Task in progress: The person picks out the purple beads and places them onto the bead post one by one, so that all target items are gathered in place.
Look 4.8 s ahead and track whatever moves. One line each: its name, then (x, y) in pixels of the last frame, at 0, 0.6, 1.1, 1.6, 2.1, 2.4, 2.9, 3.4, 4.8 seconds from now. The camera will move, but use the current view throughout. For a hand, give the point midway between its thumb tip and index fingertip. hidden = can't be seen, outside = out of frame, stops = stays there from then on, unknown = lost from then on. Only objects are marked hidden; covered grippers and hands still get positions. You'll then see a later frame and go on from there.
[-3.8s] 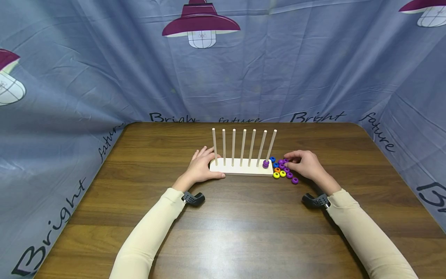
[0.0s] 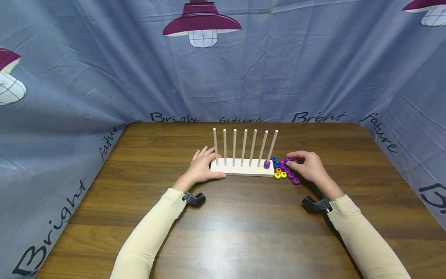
purple bead: (288, 160) (289, 157) (289, 151) (287, 146) (286, 141) (285, 139) (285, 132) (282, 127) (276, 133)
right hand: (293, 161) (293, 158) (293, 153) (291, 148) (289, 142) (289, 140) (289, 133) (285, 129) (280, 134)

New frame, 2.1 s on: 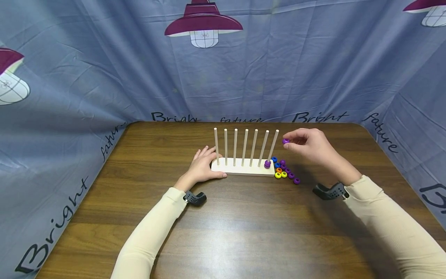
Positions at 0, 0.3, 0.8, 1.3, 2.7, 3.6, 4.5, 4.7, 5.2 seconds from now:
purple bead: (286, 141) (286, 139) (286, 132) (282, 127) (277, 133) (268, 161) stops
right hand: (290, 142) (289, 139) (289, 133) (286, 129) (281, 134) (283, 134) (287, 138) (290, 140) (295, 145)

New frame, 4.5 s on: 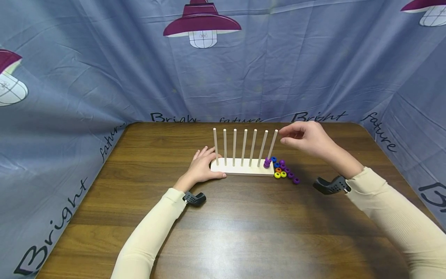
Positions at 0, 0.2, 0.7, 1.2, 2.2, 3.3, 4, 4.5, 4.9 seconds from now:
right hand: (286, 138) (289, 139) (294, 144) (296, 151) (304, 166) (304, 177) (304, 178) stops

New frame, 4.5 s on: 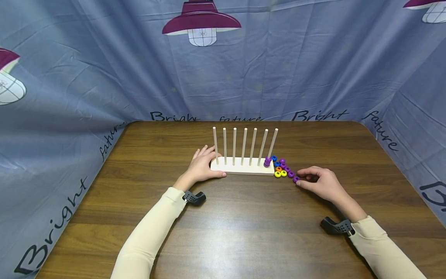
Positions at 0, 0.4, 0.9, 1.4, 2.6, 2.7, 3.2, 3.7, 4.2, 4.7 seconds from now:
purple bead: (296, 179) (297, 179) (296, 179) (296, 179) (299, 177) (299, 177) (299, 176) (297, 170) (293, 160) (293, 149)
right hand: (303, 179) (302, 179) (301, 180) (301, 180) (302, 179) (302, 179) (303, 177) (301, 171) (298, 162) (298, 151)

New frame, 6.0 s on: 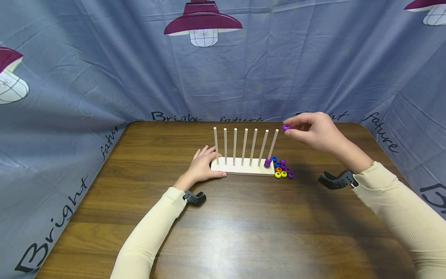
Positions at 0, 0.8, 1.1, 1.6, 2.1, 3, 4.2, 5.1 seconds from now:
purple bead: (286, 127) (279, 127) (278, 128) (277, 130) (276, 132) (269, 157) stops
right hand: (290, 130) (283, 129) (282, 130) (281, 132) (281, 133) (282, 134) (291, 147) (295, 160)

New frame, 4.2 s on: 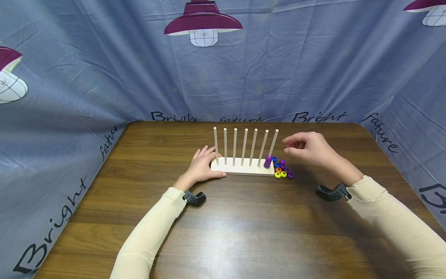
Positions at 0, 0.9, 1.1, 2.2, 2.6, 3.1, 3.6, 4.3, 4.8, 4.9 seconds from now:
right hand: (291, 148) (295, 161) (295, 163) (298, 173) stops

